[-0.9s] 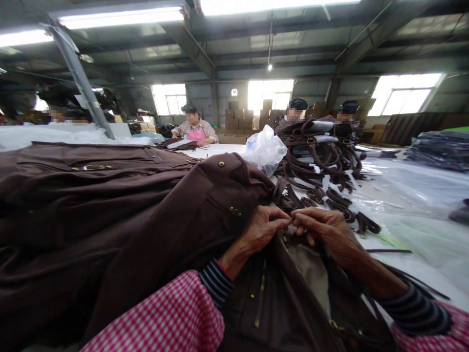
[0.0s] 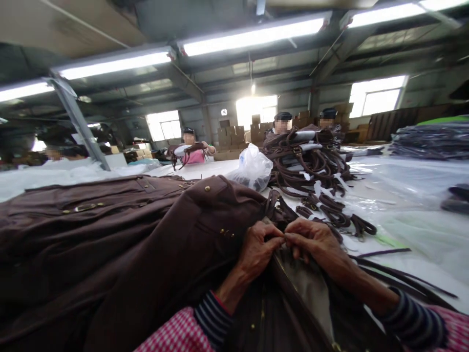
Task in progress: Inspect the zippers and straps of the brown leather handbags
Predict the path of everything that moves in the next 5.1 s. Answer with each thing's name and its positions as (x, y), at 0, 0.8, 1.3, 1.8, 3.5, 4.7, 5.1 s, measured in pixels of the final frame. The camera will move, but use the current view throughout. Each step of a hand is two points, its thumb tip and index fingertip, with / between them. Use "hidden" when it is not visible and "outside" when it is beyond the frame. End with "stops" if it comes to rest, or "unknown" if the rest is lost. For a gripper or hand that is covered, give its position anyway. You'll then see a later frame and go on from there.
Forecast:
brown leather handbag: (220, 274) (224, 256) (211, 259) (216, 259) (218, 243) (216, 231) (217, 238)
translucent white plastic bag: (251, 168) (251, 168) (251, 168) (251, 168) (298, 188) (309, 197) (297, 197)
left hand: (284, 240)/(287, 242) (281, 242)/(284, 246) (285, 248)/(287, 245) (286, 249)/(286, 246) (277, 245)/(281, 247) (281, 247)/(281, 240) (276, 253)/(280, 253)
right hand: (283, 235)/(284, 237) (283, 239)/(289, 244) (285, 244)/(287, 248) (283, 245)/(288, 252) (322, 152)/(319, 144) (260, 168)/(263, 168) (272, 185)/(274, 187)

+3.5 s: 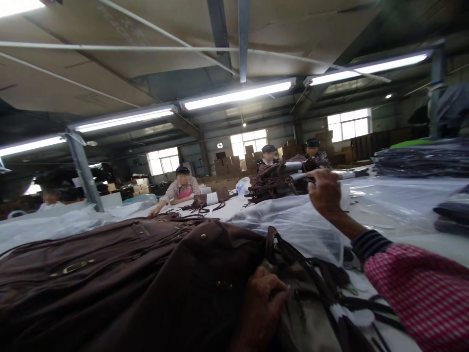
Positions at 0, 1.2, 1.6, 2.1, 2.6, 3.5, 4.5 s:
brown leather handbag: (220, 298) (218, 281) (219, 291) (213, 294) (222, 302) (233, 339) (222, 297)
translucent white plastic bag: (297, 223) (312, 230) (299, 232) (294, 221) (289, 210) hidden (277, 202)
left hand: (284, 295)/(290, 297) (290, 297)/(289, 287) (286, 306)/(290, 304) (286, 304)/(294, 300) (287, 302)/(290, 306) (291, 296)/(295, 300) (286, 298)/(290, 302)
right hand: (312, 186)/(308, 178) (258, 202)/(261, 201) (272, 220)/(274, 221) unknown

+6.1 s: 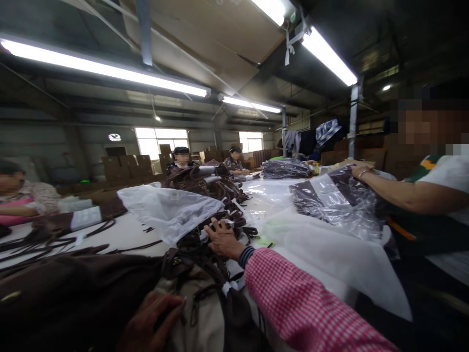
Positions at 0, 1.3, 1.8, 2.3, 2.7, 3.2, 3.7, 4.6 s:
brown leather handbag: (117, 308) outside outside outside outside outside outside outside
left hand: (182, 307)/(184, 311) (195, 310)/(195, 312) (194, 311)/(197, 313) (190, 310)/(192, 312) (186, 304)/(186, 314) (191, 314)/(194, 311) outside/(154, 323) (177, 290)/(181, 278)

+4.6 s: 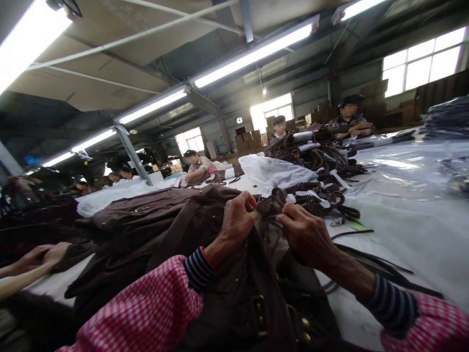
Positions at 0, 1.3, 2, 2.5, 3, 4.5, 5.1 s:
brown leather handbag: (234, 274) (240, 259) (245, 245) (239, 241) (233, 247) (232, 271) (234, 293)
left hand: (253, 216)/(255, 210) (292, 260)/(297, 252) (290, 190)/(285, 193) (273, 185)/(268, 193) (265, 187)/(265, 194) (268, 190)/(266, 192) (296, 318)/(291, 275)

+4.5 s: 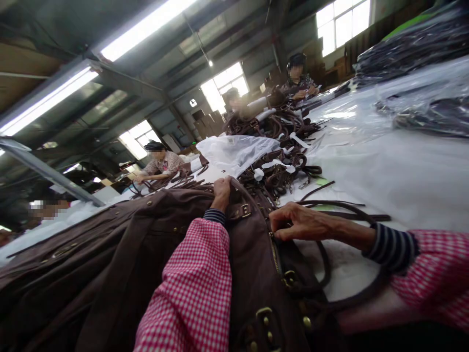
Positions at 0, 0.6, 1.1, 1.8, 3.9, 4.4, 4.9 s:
brown leather handbag: (209, 279) (207, 316) (199, 308) (201, 303) hidden hidden (206, 226)
left hand: (232, 173)/(231, 175) (281, 308)/(269, 259) outside/(290, 291) outside/(295, 299) unknown
right hand: (280, 236)/(282, 237) (301, 299)/(301, 297) (294, 274)/(303, 282) (291, 258)/(298, 265) unknown

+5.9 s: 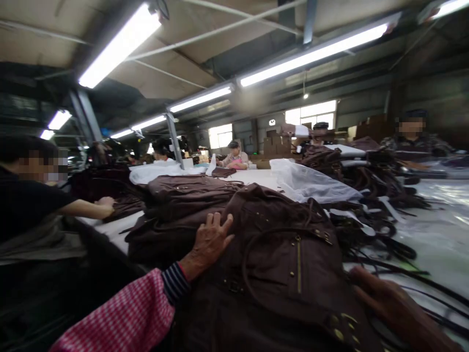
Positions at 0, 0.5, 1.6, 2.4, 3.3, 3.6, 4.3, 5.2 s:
brown leather handbag: (271, 269) (264, 244) (264, 244) hidden hidden hidden hidden hidden
brown leather handbag: (187, 191) (185, 195) (208, 142) (247, 246) (271, 258) (266, 256) (269, 251) (277, 250)
left hand: (230, 232)/(231, 216) (220, 214)/(215, 209) (167, 110)/(169, 123) (179, 313)/(206, 304) (226, 319)/(245, 285) (288, 243)/(294, 227) (315, 237)/(320, 220) (269, 218)/(285, 224)
right hand: (356, 281)/(352, 278) (275, 246)/(269, 226) (253, 258)/(248, 236) unknown

